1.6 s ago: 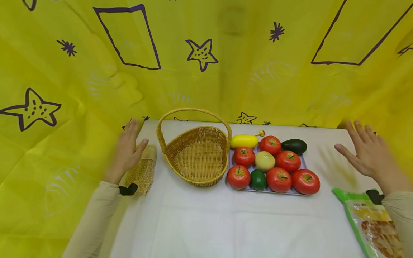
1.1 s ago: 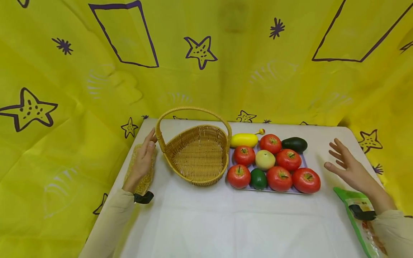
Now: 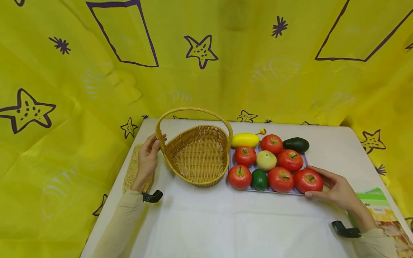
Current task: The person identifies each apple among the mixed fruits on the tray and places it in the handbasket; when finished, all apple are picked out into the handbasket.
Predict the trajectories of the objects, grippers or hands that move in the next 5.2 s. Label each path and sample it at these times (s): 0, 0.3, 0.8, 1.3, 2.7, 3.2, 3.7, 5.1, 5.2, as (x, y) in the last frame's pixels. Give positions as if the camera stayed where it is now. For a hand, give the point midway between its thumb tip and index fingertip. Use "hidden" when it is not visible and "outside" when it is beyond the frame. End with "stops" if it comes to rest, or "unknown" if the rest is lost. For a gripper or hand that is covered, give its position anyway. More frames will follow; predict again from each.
red apple: (308, 181) (310, 181) (305, 173) (269, 167) (201, 160) (193, 147) (191, 145) stops
right hand: (312, 181) (314, 180) (311, 173) (274, 167) (202, 159) (195, 146) (193, 145) stops

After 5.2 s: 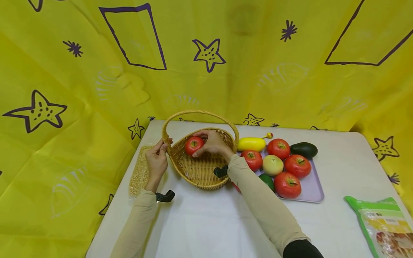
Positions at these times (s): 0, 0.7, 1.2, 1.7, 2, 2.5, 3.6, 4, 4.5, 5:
right hand: (196, 146) (197, 148) (196, 147) (197, 147) (197, 147) (206, 156) (284, 177) (292, 182) (288, 187) (288, 188)

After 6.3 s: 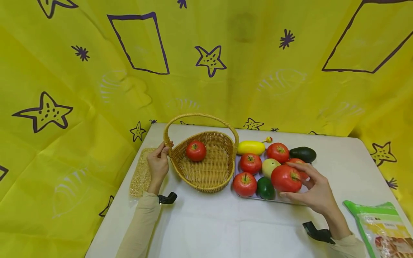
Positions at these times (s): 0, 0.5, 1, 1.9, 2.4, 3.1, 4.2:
red apple: (286, 179) (260, 176) (237, 174) (214, 163) (211, 154) (209, 148) (211, 146)
right hand: (288, 179) (263, 175) (238, 173) (214, 163) (209, 154) (208, 147) (214, 145)

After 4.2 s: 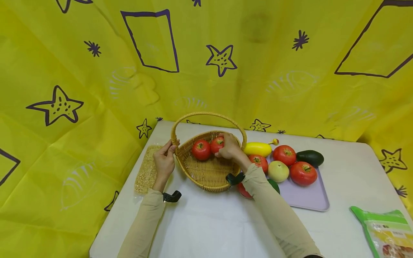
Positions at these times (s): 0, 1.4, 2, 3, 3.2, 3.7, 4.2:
red apple: (244, 191) (244, 191) (244, 191) (244, 191) (256, 187) (257, 188) (260, 185)
right hand: (221, 145) (217, 148) (236, 166) (250, 183) (251, 185) (251, 187) (254, 181)

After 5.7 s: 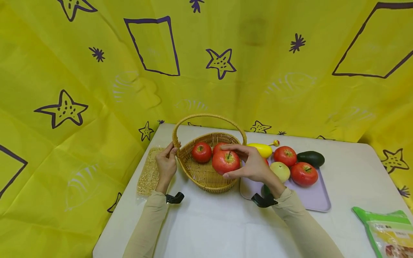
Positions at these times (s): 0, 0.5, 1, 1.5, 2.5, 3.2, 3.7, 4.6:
red apple: (226, 162) (215, 155) (206, 154) (204, 158) (202, 165) (201, 171) stops
right hand: (226, 162) (214, 156) (207, 155) (205, 159) (202, 166) (202, 173) stops

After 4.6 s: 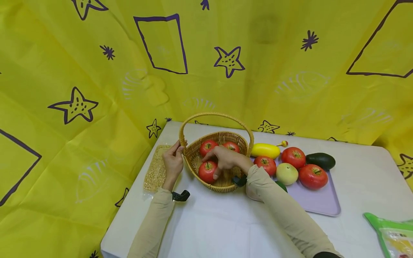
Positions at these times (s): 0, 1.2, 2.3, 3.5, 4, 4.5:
right hand: (211, 171) (235, 173) (265, 163) (262, 169) (263, 166) (263, 160)

